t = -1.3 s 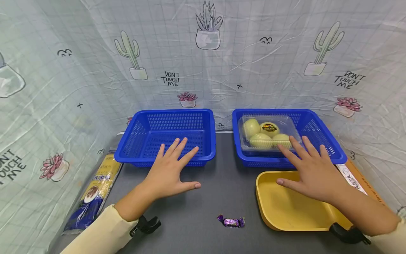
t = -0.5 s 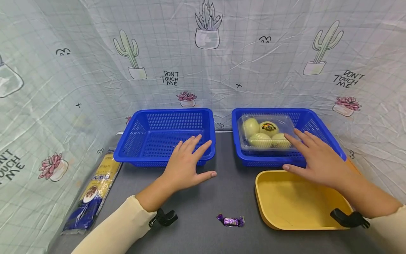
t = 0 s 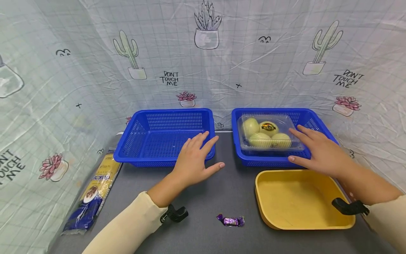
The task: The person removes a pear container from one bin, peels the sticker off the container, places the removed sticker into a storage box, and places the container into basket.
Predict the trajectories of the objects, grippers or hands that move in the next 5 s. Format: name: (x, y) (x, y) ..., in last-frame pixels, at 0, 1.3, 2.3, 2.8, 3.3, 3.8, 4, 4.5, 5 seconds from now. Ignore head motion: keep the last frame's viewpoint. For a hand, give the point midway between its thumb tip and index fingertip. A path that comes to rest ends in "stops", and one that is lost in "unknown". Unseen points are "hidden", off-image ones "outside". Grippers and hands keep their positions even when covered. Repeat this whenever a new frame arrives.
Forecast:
left hand: (220, 151) (248, 147) (246, 144) stops
right hand: (288, 145) (297, 127) (297, 122) (295, 122) (290, 125) (289, 123) (288, 123) (287, 123) (285, 122)

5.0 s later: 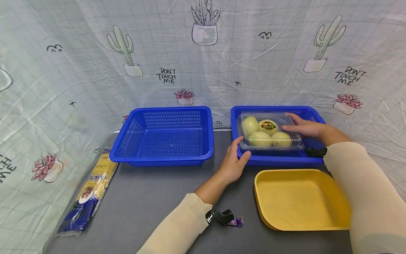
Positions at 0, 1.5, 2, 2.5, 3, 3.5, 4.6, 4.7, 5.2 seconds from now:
clear plastic container of pears: (270, 131) (272, 128) (278, 124) (281, 122) (283, 125) (273, 132) (226, 157) (222, 159) (198, 171)
round black and yellow sticker: (268, 125) (268, 122) (275, 117) (279, 115) (279, 117) (272, 123) (225, 149) (221, 151) (197, 162)
left hand: (246, 143) (245, 143) (245, 143) (241, 136) (239, 121) (231, 117) (198, 124) (192, 126) (171, 137)
right hand: (285, 120) (287, 112) (295, 108) (302, 107) (304, 109) (297, 115) (256, 138) (251, 140) (229, 149)

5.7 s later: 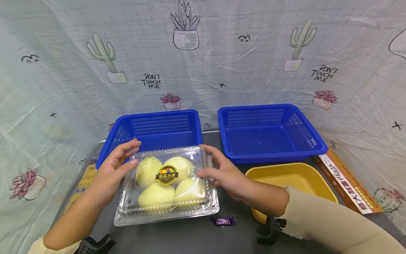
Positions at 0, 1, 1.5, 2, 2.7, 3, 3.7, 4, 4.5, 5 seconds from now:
clear plastic container of pears: (167, 185) (148, 200) (147, 207) (144, 210) stops
round black and yellow sticker: (167, 175) (149, 190) (147, 198) (143, 203) stops
left hand: (138, 152) (118, 172) (117, 180) (117, 186) (124, 193) (128, 195) stops
right hand: (197, 158) (178, 174) (176, 182) (171, 187) (170, 186) (171, 186) (162, 191) (156, 196) (152, 205) (148, 208)

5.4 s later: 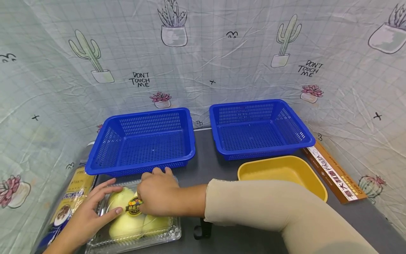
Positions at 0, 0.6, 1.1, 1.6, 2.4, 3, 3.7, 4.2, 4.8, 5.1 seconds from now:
round black and yellow sticker: (134, 206) (133, 207) (126, 216) (142, 210) (216, 193) (257, 186) (267, 189) stops
left hand: (121, 198) (121, 199) (121, 198) (121, 199) (121, 198) (120, 200) (120, 199) (120, 199) (108, 189) (89, 173)
right hand: (140, 208) (139, 205) (133, 209) (149, 203) (221, 186) (261, 181) (271, 185) (273, 181) (259, 175) (242, 165)

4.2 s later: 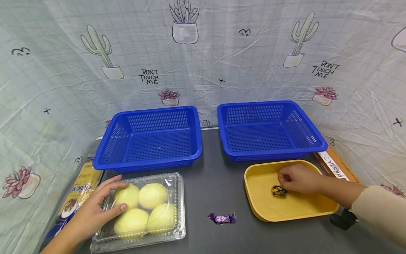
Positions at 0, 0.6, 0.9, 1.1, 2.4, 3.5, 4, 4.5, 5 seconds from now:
clear plastic container of pears: (140, 210) (140, 210) (140, 210) (140, 210) (140, 210) (142, 210) (145, 212) (146, 212) (148, 203)
left hand: (126, 196) (115, 186) (97, 168) (95, 164) (105, 152) stops
right hand: (282, 185) (267, 178) (250, 167) (237, 165) (172, 186) (169, 184) (173, 186) (175, 186) (180, 176)

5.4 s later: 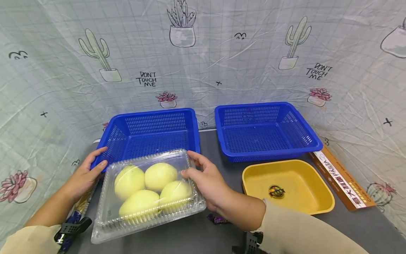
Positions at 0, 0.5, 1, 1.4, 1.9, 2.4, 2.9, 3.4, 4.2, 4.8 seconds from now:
clear plastic container of pears: (148, 193) (150, 158) (154, 128) (154, 129) (152, 133) (148, 134) (141, 137) stops
right hand: (182, 162) (184, 134) (184, 110) (178, 111) (171, 113) (166, 116) (160, 123) (160, 123) (166, 130) (168, 121)

